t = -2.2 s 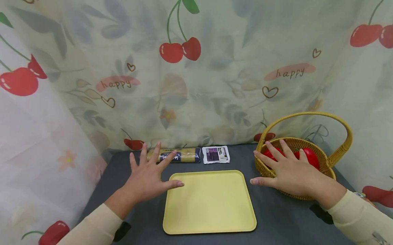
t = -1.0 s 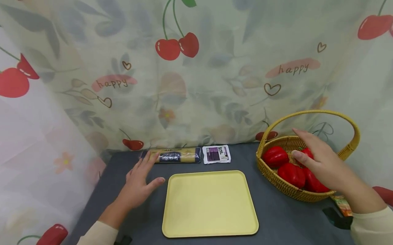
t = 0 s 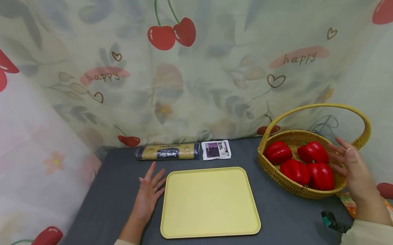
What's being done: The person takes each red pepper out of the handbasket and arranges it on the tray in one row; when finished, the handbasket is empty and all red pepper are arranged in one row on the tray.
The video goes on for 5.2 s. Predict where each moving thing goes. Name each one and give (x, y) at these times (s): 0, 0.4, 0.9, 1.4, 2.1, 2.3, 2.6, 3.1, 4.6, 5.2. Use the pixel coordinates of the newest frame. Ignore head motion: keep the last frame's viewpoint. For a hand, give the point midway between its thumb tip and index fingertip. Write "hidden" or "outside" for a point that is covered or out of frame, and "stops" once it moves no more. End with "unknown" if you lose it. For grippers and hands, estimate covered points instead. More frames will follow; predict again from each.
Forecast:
red bell pepper: (321, 176) (321, 176) (315, 174) (314, 167) (317, 155) (317, 152) (307, 150) (291, 152) (228, 176) (209, 171)
left hand: (152, 166) (161, 173) (166, 183) stops
right hand: (331, 142) (312, 152) (309, 162) (309, 156) (317, 150) (316, 148) (306, 148) (290, 150) (229, 174) (212, 170)

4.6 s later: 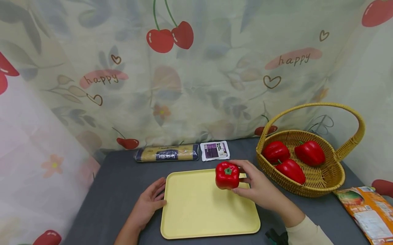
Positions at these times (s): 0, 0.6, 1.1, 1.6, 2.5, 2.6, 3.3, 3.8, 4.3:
red bell pepper: (227, 176) (209, 171) (190, 173) (176, 173) (171, 173) stops
right hand: (228, 174) (211, 170) (193, 170) (180, 170) (175, 169) (176, 168) (197, 170) (227, 168) (264, 148)

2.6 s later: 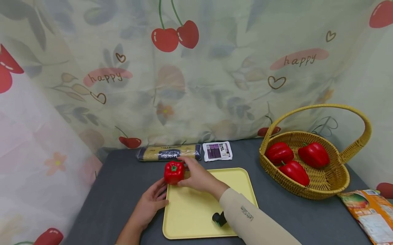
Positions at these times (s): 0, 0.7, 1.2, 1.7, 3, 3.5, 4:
right hand: (179, 168) (200, 170) (231, 169) (268, 149) (290, 154) (284, 162) (285, 163)

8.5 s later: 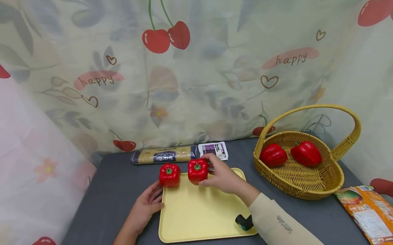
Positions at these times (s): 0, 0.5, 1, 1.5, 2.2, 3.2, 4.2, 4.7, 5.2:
red bell pepper: (198, 171) (193, 175) (189, 174) stops
right hand: (200, 168) (193, 172) (190, 171) (190, 171) (195, 165) (238, 145) (284, 127) (291, 127) (283, 132)

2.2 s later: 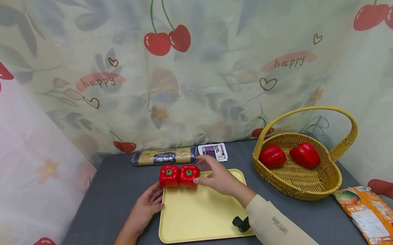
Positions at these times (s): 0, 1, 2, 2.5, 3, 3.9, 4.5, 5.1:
right hand: (195, 166) (238, 146) (283, 128) (289, 128) (282, 133) (270, 152) (270, 147) (270, 144)

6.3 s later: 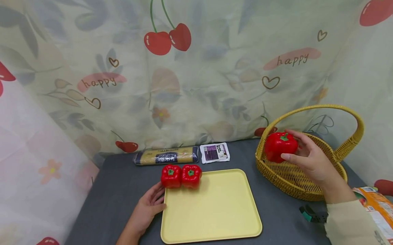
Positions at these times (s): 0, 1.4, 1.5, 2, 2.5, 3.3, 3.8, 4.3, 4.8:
red bell pepper: (281, 147) (230, 172) (227, 174) (215, 181) (211, 178) (212, 173) stops
right hand: (281, 142) (230, 169) (227, 170) (215, 176) (211, 175) (212, 169) (213, 168) (214, 166) (222, 158)

